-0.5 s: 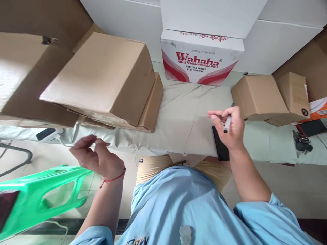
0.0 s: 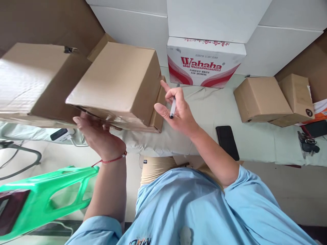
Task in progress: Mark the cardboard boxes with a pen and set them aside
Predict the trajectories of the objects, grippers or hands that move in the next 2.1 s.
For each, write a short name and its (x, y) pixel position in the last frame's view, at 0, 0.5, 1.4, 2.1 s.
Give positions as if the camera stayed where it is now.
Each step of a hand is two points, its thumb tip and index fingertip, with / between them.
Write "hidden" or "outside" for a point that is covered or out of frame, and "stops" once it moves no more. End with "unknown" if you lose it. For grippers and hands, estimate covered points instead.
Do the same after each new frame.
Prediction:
marker pen: (173, 108) (232, 146) (219, 144) hidden
larger plain cardboard box: (120, 83) (199, 110) (193, 127) (193, 128)
right hand: (151, 109)/(165, 100) (219, 140)/(227, 139) (208, 144)/(213, 140) unknown

